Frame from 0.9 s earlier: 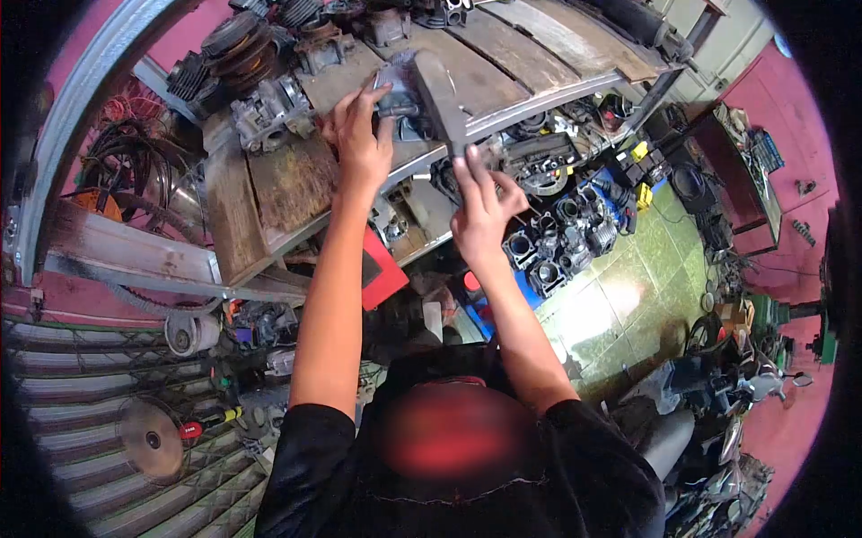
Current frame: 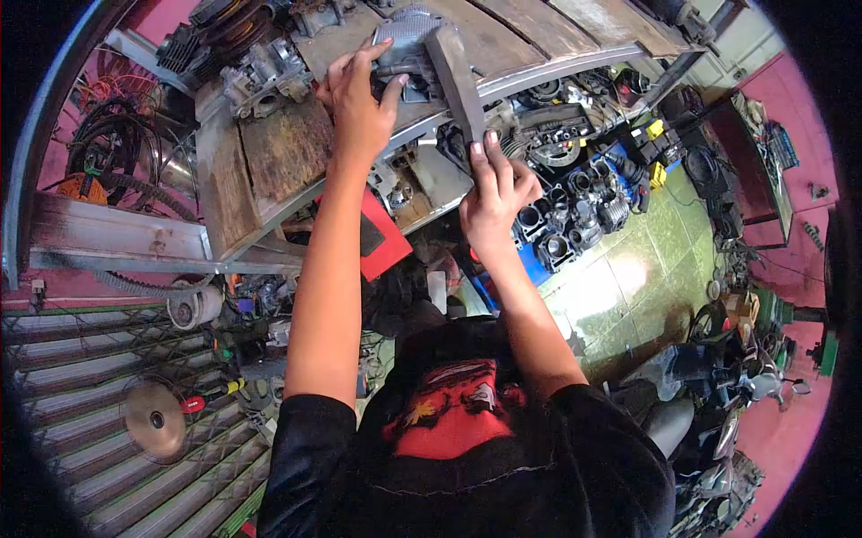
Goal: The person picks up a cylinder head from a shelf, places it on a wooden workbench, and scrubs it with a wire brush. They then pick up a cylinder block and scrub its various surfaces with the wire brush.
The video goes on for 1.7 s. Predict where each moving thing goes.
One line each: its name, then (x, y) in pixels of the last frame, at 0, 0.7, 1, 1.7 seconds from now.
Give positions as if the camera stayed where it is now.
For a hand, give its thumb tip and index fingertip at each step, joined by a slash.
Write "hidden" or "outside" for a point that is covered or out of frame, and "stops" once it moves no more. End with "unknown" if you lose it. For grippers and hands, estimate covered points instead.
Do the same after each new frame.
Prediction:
wooden-handled wire brush: (461, 89) (448, 50) (470, 106) (455, 68)
right hand: (477, 185)/(470, 143) (472, 152)/(461, 103) (488, 195)/(481, 158) (491, 171)/(475, 123)

